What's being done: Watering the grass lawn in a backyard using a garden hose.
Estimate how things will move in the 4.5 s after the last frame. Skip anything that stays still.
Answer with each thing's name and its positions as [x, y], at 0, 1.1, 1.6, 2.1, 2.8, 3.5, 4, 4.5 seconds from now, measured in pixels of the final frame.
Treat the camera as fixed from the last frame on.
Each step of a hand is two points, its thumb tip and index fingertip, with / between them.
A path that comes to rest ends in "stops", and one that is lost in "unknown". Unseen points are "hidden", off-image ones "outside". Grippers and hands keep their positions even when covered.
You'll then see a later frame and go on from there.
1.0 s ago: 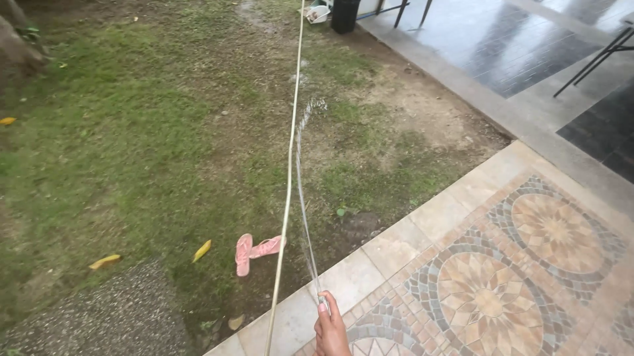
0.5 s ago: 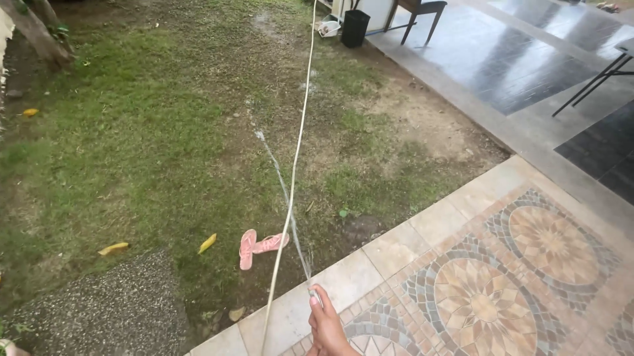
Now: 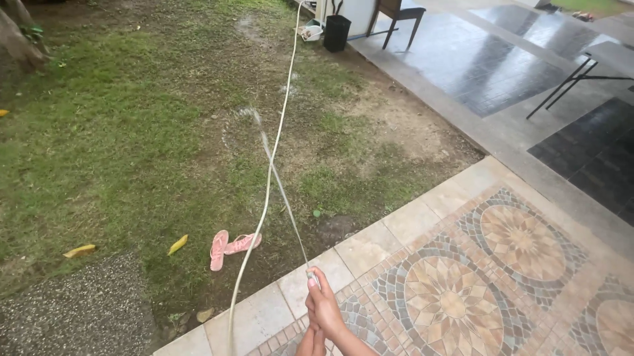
cream garden hose: [314, 282] [335, 209] [307, 187] [340, 178] [341, 139] [340, 129] [343, 137] [350, 141]
right hand: [309, 277]/[303, 270] [339, 184]/[336, 180] [306, 158]/[300, 159] [343, 150]/[339, 151] [349, 145]/[340, 155] [336, 160]/[329, 180] [345, 167]/[343, 191] [344, 171]/[338, 192]

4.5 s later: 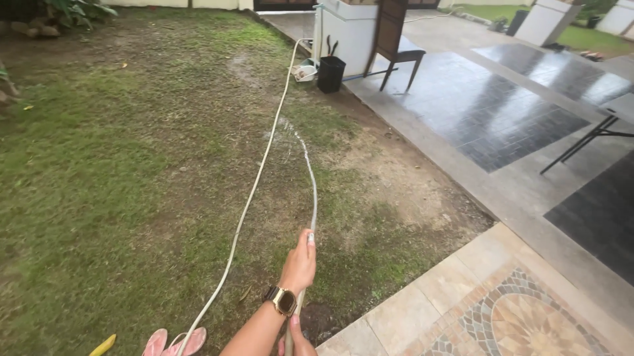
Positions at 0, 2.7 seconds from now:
cream garden hose: [305, 269] [333, 287]
left hand: [311, 240]/[315, 234] [341, 263]/[345, 253]
right hand: [296, 311]/[282, 350] [300, 354]/[297, 351]

